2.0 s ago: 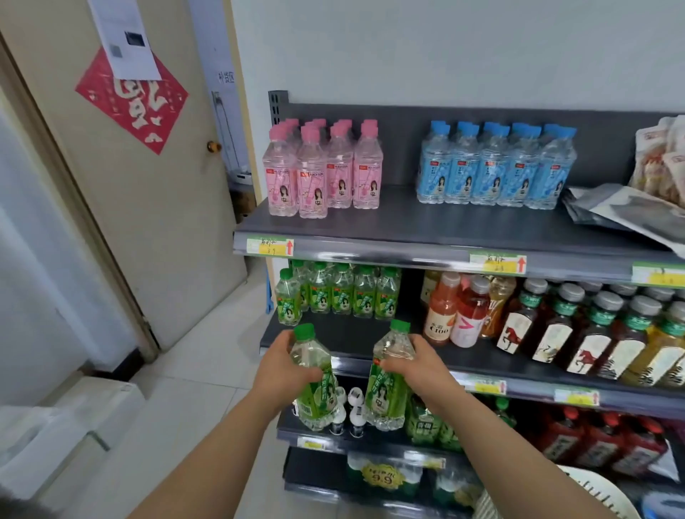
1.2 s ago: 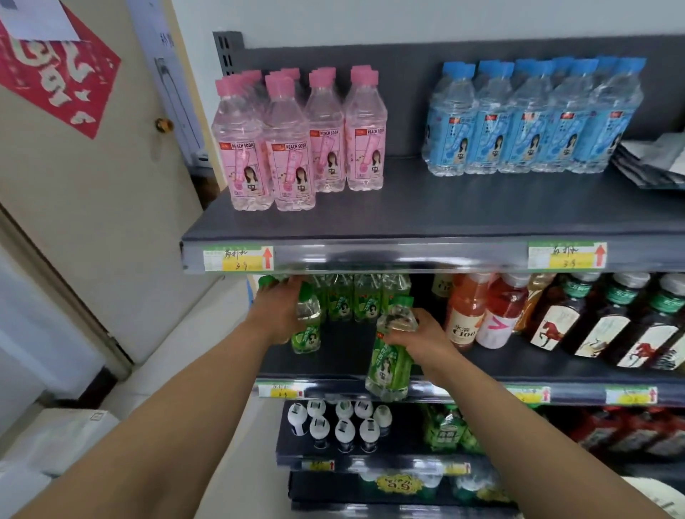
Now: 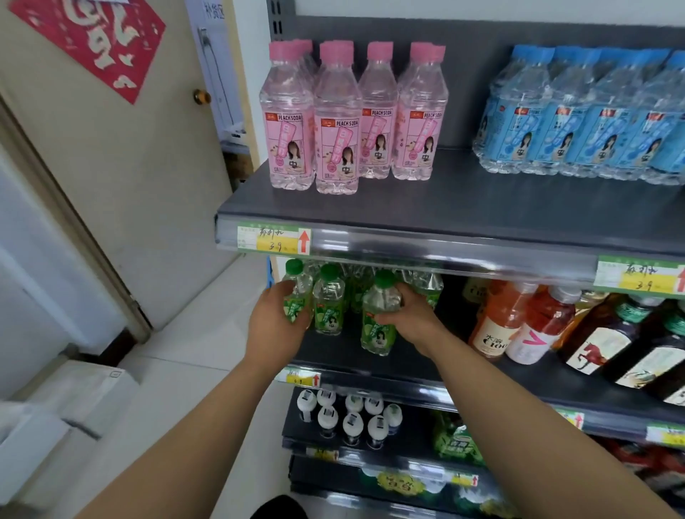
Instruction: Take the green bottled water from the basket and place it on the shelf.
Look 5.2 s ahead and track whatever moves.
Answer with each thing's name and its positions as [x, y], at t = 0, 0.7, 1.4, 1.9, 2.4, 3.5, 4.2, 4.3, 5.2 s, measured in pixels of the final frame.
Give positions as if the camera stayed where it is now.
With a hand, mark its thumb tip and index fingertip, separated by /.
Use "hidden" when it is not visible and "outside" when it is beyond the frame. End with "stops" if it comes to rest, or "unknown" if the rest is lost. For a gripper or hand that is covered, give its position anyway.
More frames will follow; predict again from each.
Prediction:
green-label water bottle: [380, 314] [361, 306] stops
left hand: [308, 306]/[293, 283] [294, 310]/[292, 292] [401, 408]/[391, 378] outside outside outside outside outside outside
right hand: [373, 319]/[392, 280] [368, 315]/[376, 274] [490, 426]/[485, 384] outside outside outside outside outside outside

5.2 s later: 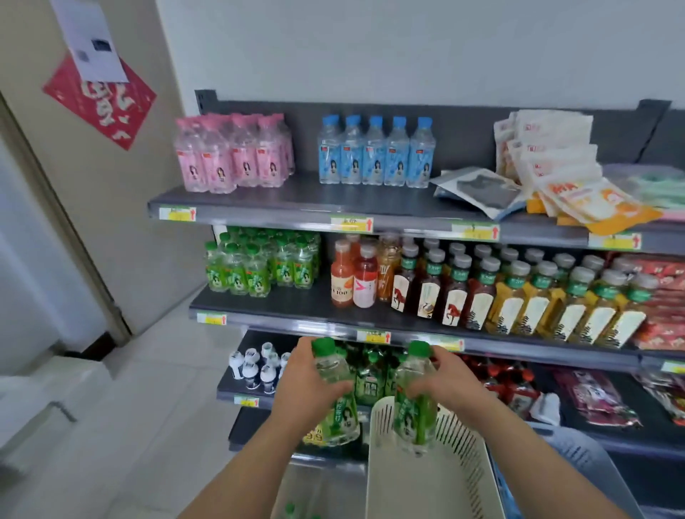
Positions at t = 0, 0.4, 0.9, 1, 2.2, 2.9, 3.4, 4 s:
green-label water bottle: [335, 393] [223, 345] [230, 303] [238, 298] [274, 269] stops
green-label water bottle: [415, 397] [302, 344] [288, 303] [292, 296] [306, 282] [292, 265] [292, 270] [287, 263]
left hand: [356, 385]/[328, 347] [249, 341]/[222, 309] [244, 303]/[228, 272] [251, 299]/[233, 268] [281, 273]/[277, 243] [251, 255]/[251, 250] [239, 272]/[242, 270] [273, 288]/[274, 283]
right hand: [404, 396]/[413, 350] [303, 347]/[316, 315] [289, 309]/[302, 283] [293, 302]/[305, 277] [307, 292]/[327, 275] [296, 277]/[305, 258] [299, 272]/[307, 251] [315, 301]/[318, 284]

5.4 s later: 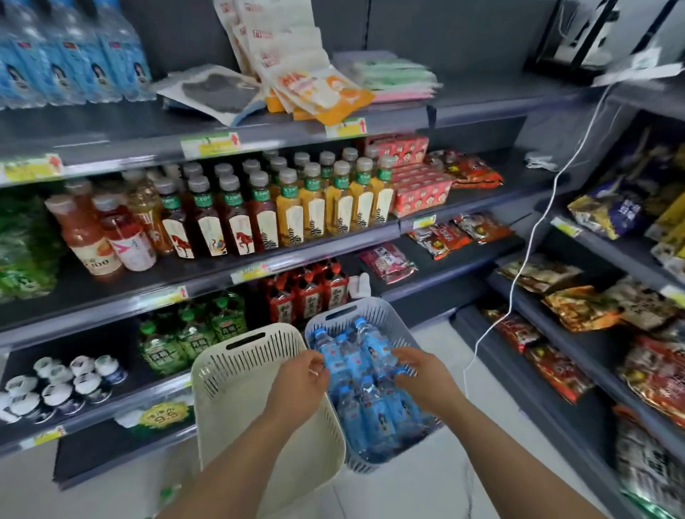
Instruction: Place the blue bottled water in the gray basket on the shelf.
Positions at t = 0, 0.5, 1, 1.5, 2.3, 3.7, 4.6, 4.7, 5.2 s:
blue-label water bottle: [331, 358] [331, 358] [332, 361] [334, 351] [331, 338] outside outside outside outside
blue-label water bottle: [374, 345] [374, 345] [372, 338] [372, 344] [376, 331] outside outside outside outside
left hand: [326, 367]/[326, 362] [330, 343]/[329, 347] [326, 338]/[324, 338] [342, 337]/[329, 336] [337, 324]/[317, 326] outside outside outside outside
right hand: [396, 379]/[391, 354] [391, 353]/[383, 336] [379, 329]/[372, 318] [370, 331]/[368, 318] [370, 325]/[368, 307] outside outside outside outside

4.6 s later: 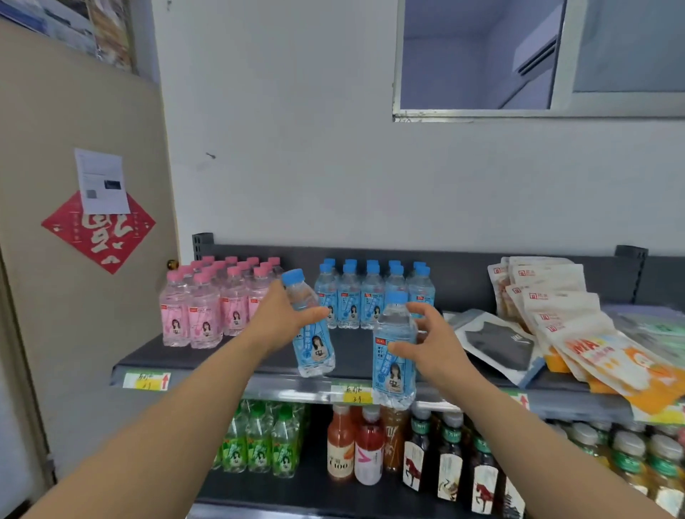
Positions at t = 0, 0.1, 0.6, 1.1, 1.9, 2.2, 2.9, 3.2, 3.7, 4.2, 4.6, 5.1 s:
blue-label water bottle: [308, 324] [310, 310] [325, 308] [324, 306] stops
blue-label water bottle: [395, 351] [389, 335] [374, 308] [363, 309] [348, 305] stops
left hand: [327, 307]/[303, 291] [331, 299]/[304, 276] [342, 301]/[317, 276] [338, 302]/[318, 278] [302, 299]/[298, 288] [321, 310]/[319, 297] outside/[537, 498] outside outside outside outside outside
right hand: [387, 345]/[400, 305] [382, 331]/[396, 295] [372, 306]/[387, 277] [361, 311]/[371, 288] [351, 309]/[367, 286] [374, 328]/[384, 307] outside outside outside outside outside outside

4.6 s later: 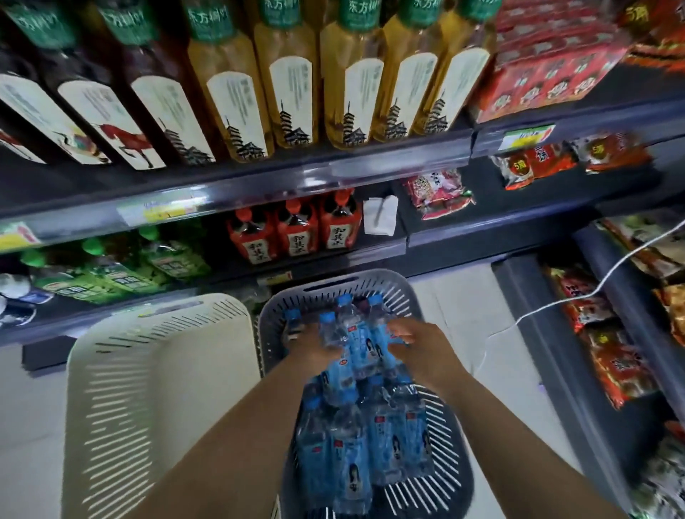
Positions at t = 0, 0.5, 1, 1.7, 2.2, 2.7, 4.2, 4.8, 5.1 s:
blue-label water bottle: [336, 358] [309, 336] [281, 341] [226, 330] hidden hidden hidden hidden hidden
blue-label water bottle: [358, 335] [356, 337] [358, 341] [353, 291] outside hidden hidden hidden hidden
left hand: [343, 347]/[318, 325] [320, 331]/[291, 308] [297, 335]/[261, 320] [247, 317]/[178, 302] unknown
right hand: [393, 346]/[387, 325] [360, 329]/[361, 310] [343, 333]/[353, 310] [346, 307]/[348, 262] outside unknown

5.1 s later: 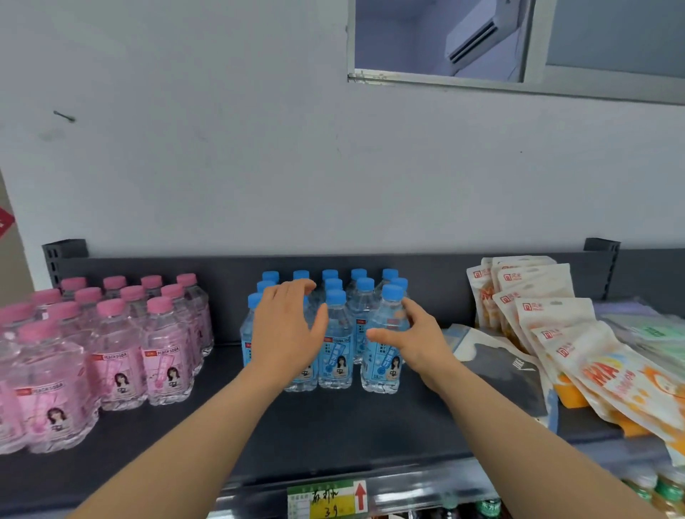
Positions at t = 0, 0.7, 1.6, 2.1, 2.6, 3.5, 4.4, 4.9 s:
blue-label water bottle: [385, 339] [371, 339] [377, 337] [377, 337] hidden hidden hidden hidden
left hand: [322, 304]/[312, 284] [293, 348]/[287, 336] outside outside outside outside outside outside
right hand: [366, 334]/[379, 305] [362, 344]/[387, 312] outside unknown

